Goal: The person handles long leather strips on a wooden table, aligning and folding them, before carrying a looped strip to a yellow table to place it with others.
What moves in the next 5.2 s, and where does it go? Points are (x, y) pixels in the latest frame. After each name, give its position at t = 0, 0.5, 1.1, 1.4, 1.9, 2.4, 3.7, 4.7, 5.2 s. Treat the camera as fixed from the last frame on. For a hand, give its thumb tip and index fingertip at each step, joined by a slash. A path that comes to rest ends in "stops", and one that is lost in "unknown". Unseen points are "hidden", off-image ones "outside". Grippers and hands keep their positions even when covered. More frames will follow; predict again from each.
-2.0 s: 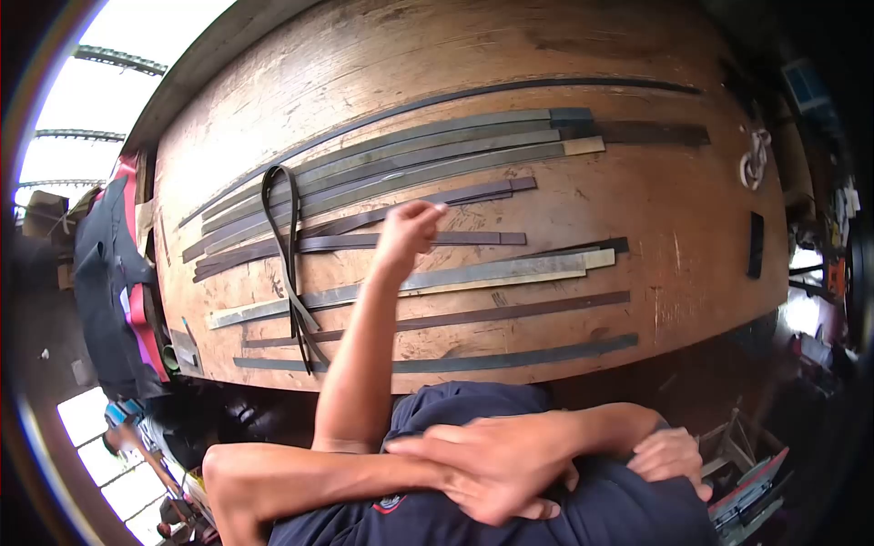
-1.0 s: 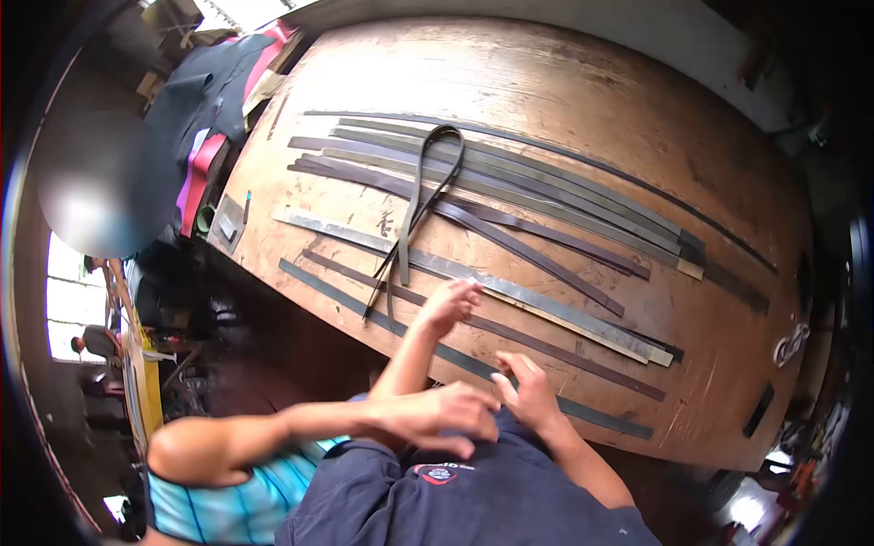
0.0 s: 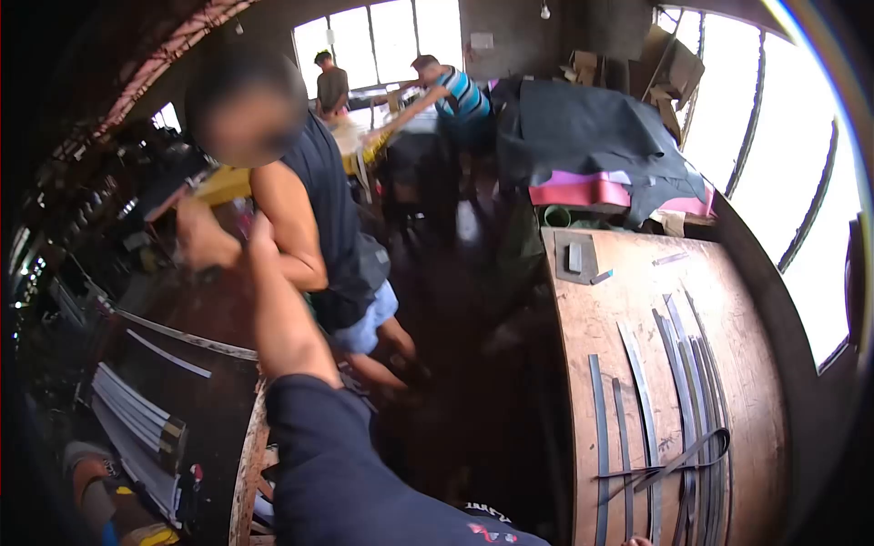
dark looped leather strip: (669, 467) (669, 467) (678, 461) (709, 448) (692, 446) (600, 407) (388, 197) (331, 146) (313, 135)
left hand: (273, 191)/(277, 199) (382, 233)/(387, 218) (446, 461)/(441, 459) (589, 459)/(590, 449) (667, 480)/(667, 464) (557, 454)/(557, 436) (373, 229)/(367, 232) (299, 142)/(299, 137) (283, 133)/(284, 125)
right hand: (632, 539)/(632, 537) (642, 416)/(646, 409) (685, 452)/(679, 466) (728, 440)/(726, 435) (716, 443)/(719, 423) (635, 384)/(629, 368) (385, 159)/(382, 159) (363, 121)/(360, 122) (342, 123)/(344, 124)

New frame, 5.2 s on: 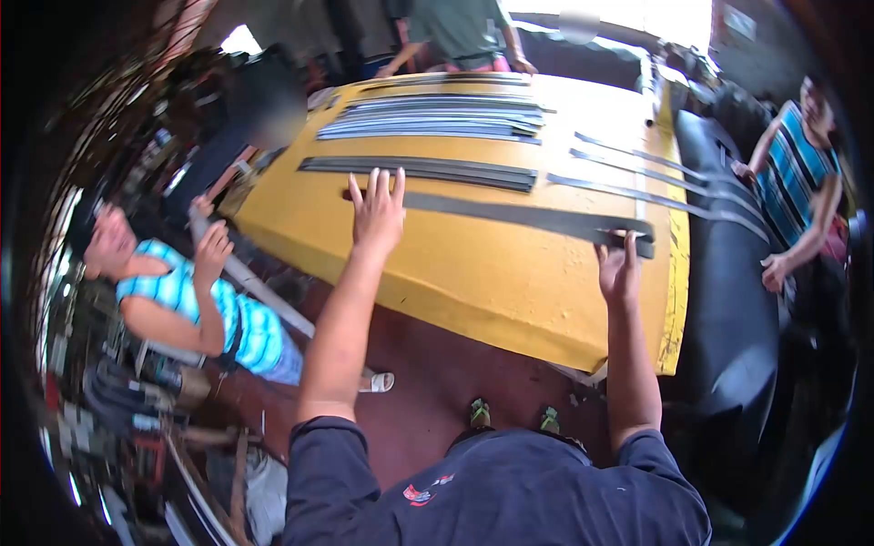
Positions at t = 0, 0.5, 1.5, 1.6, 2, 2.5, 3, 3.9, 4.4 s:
dark looped leather strip: (512, 214) (533, 256) stops
left hand: (403, 218)/(402, 181) (498, 275)/(486, 253) (538, 484)/(538, 474) (555, 489)/(553, 480) (648, 504)/(646, 493) outside outside (452, 518)/(442, 515) (488, 505)/(482, 509)
right hand: (632, 240)/(627, 229) (593, 514)/(597, 516) outside outside outside outside outside outside (610, 394)/(606, 381)

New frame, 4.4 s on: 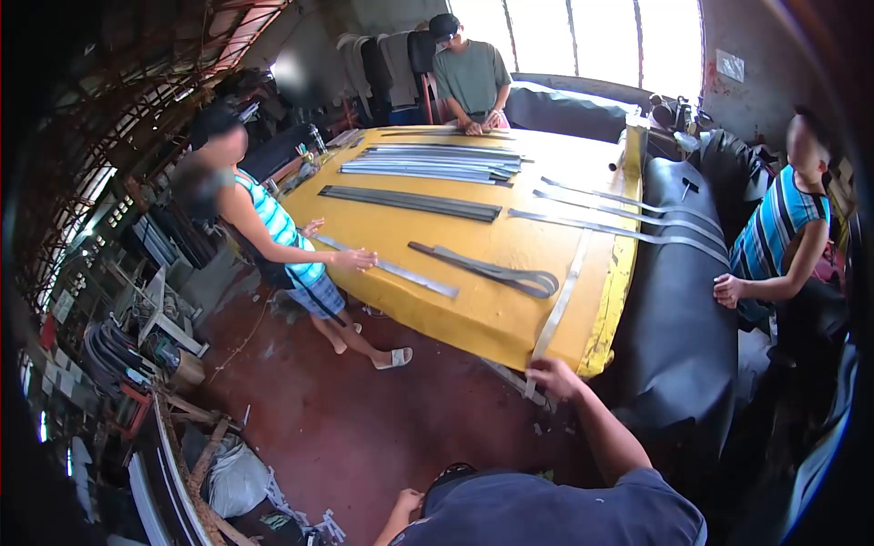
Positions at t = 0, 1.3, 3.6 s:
dark looped leather strip: (485, 269) (578, 265) hidden
left hand: (427, 497)/(421, 502) (514, 278)/(512, 281) unknown
right hand: (527, 375)/(528, 367) (755, 272)/(764, 276) unknown

